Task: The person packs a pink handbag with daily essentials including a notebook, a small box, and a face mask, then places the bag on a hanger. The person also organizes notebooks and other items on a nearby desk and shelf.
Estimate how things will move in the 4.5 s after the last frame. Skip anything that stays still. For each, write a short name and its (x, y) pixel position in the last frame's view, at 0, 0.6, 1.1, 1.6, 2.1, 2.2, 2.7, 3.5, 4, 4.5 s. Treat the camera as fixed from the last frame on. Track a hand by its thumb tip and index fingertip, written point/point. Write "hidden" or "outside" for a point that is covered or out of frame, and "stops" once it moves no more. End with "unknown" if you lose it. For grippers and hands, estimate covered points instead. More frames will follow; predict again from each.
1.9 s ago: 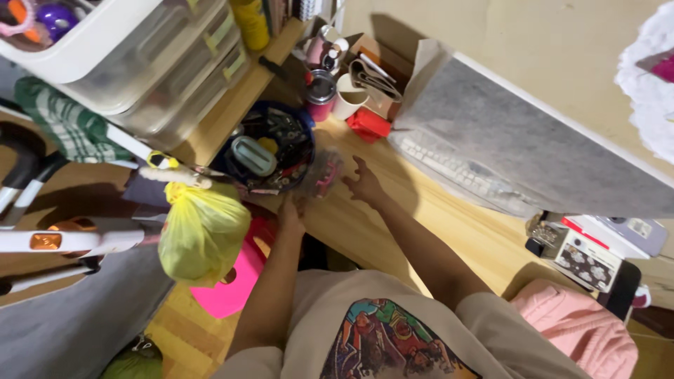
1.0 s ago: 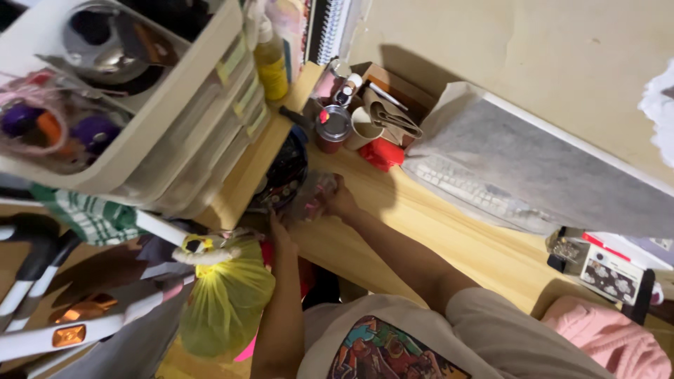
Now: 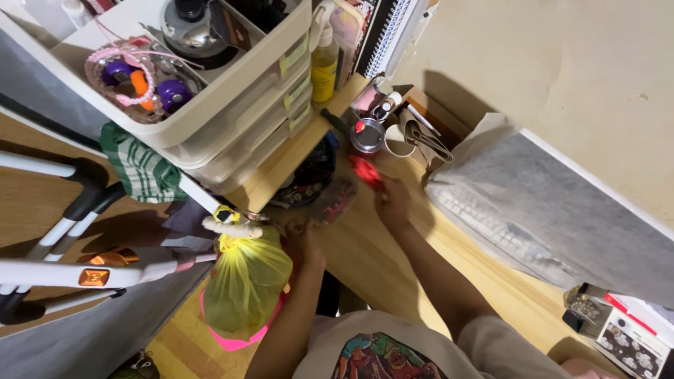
small red pouch: (366, 173) (320, 156) (340, 162) hidden hidden hidden hidden hidden hidden hidden
left hand: (314, 223)/(307, 221) (311, 224)/(302, 220) (457, 256)/(458, 248) (526, 351)/(529, 347) outside/(518, 371) outside outside outside outside outside
right hand: (379, 189)/(377, 176) (321, 159)/(321, 157) (537, 325)/(536, 318) outside outside outside outside outside outside outside

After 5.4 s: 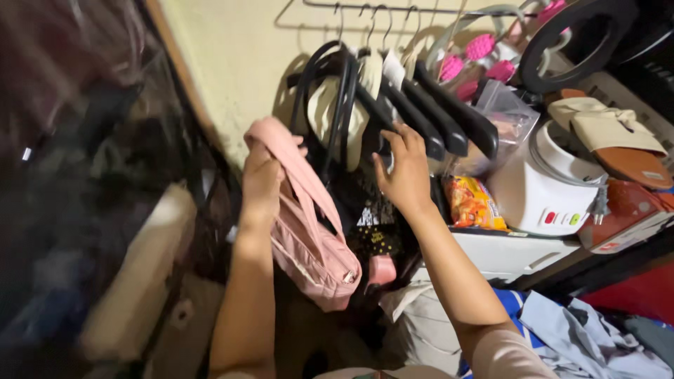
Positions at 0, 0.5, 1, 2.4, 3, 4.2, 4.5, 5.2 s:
peach-pink quilted handbag: (311, 247) (299, 162) hidden (306, 176) (306, 207) (316, 186) (311, 185) (328, 188)
left hand: (280, 152)/(284, 124) (318, 4)/outside unknown
right hand: (377, 156)/(386, 131) (377, 124)/(393, 113) (378, 123)/(392, 110) (387, 120)/(395, 101) (379, 148)/(382, 130) (375, 121)/(382, 100) (377, 173)/(395, 155) (477, 318)/(479, 312)

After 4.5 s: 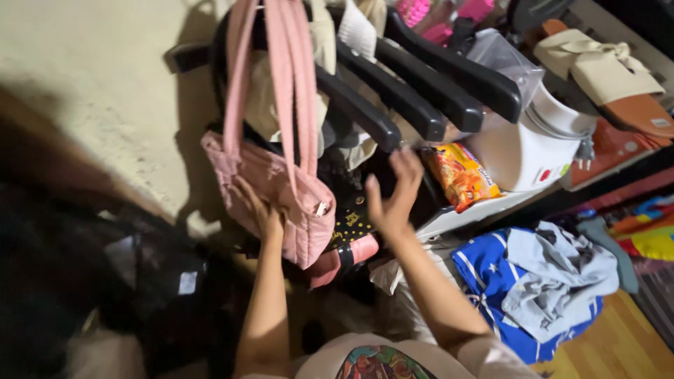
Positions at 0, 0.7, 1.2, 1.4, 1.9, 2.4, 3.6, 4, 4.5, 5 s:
peach-pink quilted handbag: (272, 198) (318, 223) hidden hidden hidden hidden hidden hidden hidden hidden
left hand: (276, 189)/(237, 179) (442, 279)/(434, 254) outside outside outside outside outside outside outside outside
right hand: (366, 177)/(386, 154) (494, 290)/(495, 284) outside outside outside outside outside outside outside outside

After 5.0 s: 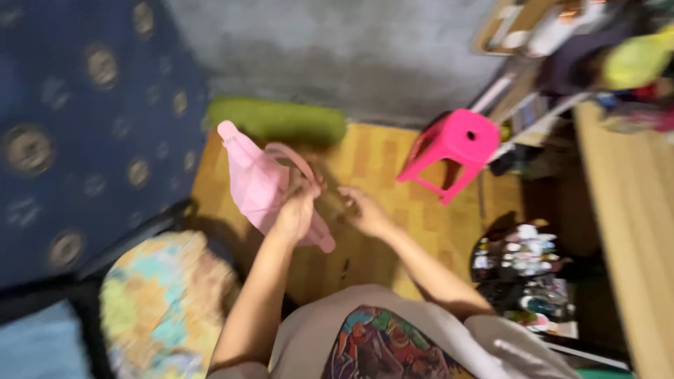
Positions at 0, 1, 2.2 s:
light pink tote bag with round handles: (269, 189) (673, 292) (664, 230)
left hand: (309, 185)/(312, 160) (606, 238)/(615, 238) outside
right hand: (342, 214)/(340, 189) outside outside

